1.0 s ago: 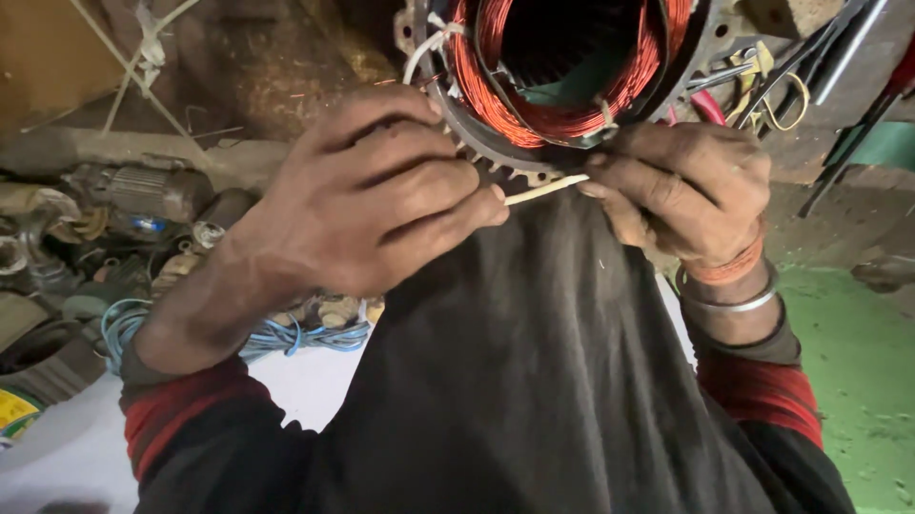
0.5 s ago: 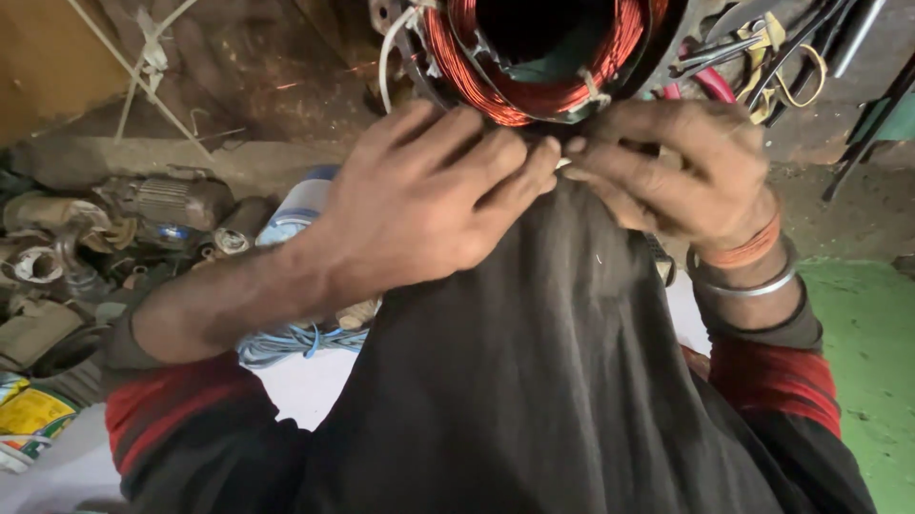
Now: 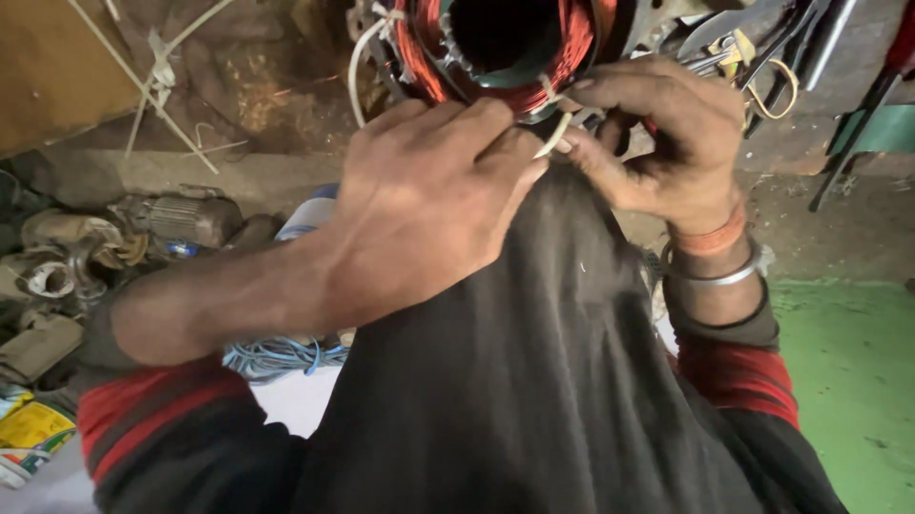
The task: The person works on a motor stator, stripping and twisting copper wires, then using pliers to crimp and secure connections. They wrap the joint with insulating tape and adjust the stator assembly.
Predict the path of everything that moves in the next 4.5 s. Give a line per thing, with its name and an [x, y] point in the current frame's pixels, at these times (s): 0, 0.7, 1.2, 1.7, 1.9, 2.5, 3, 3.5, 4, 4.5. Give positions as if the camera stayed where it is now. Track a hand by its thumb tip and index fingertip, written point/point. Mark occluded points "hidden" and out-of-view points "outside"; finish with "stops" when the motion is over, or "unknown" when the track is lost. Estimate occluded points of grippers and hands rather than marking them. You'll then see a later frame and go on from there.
motor stator with copper windings: [500, 31] [498, 14] [499, 17] [501, 18] [504, 26] [510, 20] [509, 28] [517, 24] [516, 14] [507, 24]
cream sleeved lead wire: [552, 140] [539, 137] [521, 141] [531, 157] [536, 154] [515, 165] [525, 170] [495, 185] [496, 198] [489, 202]
left hand: [537, 171]/[518, 155] [543, 178]/[508, 167] [505, 185]/[479, 169] [500, 205]/[493, 165] [512, 189]/[511, 159] [490, 201]/[483, 168] [495, 208]/[500, 162] [376, 134]/[384, 95] [396, 140]/[410, 117] [385, 171]/[419, 139]
right hand: [563, 128]/[591, 84] [566, 135]/[619, 37] [559, 130]/[626, 50] [556, 149]/[591, 78] [552, 142]/[572, 113] [542, 164]/[549, 131] [544, 154]/[560, 130] [564, 147]/[577, 137] [558, 176]/[570, 151] [551, 189]/[565, 156]

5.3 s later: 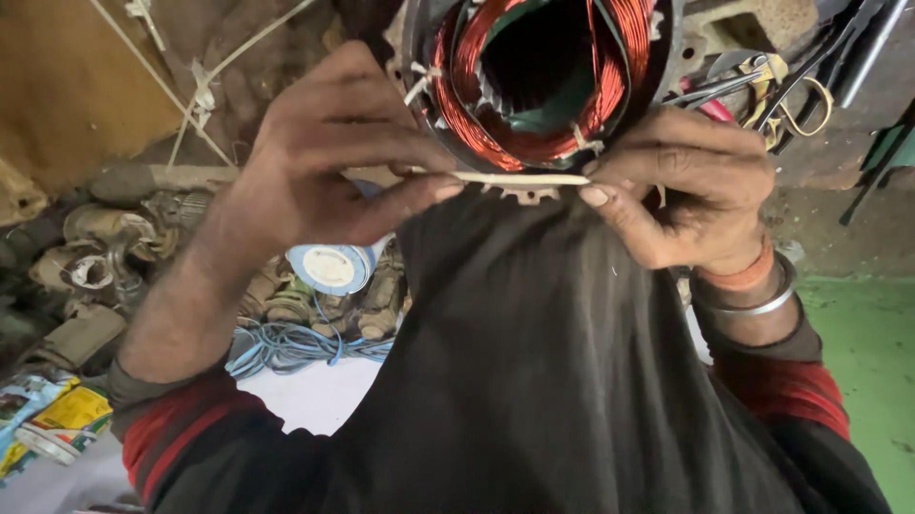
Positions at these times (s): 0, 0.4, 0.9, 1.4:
cream sleeved lead wire: [515, 178] [524, 199] [523, 207] [518, 224]
left hand: [455, 189]/[447, 163] [466, 208]/[463, 173] [472, 221]/[468, 173] [452, 226]/[458, 198]
right hand: [593, 184]/[599, 172] [597, 197]/[604, 179] [604, 203]/[614, 179] [594, 215]/[606, 200]

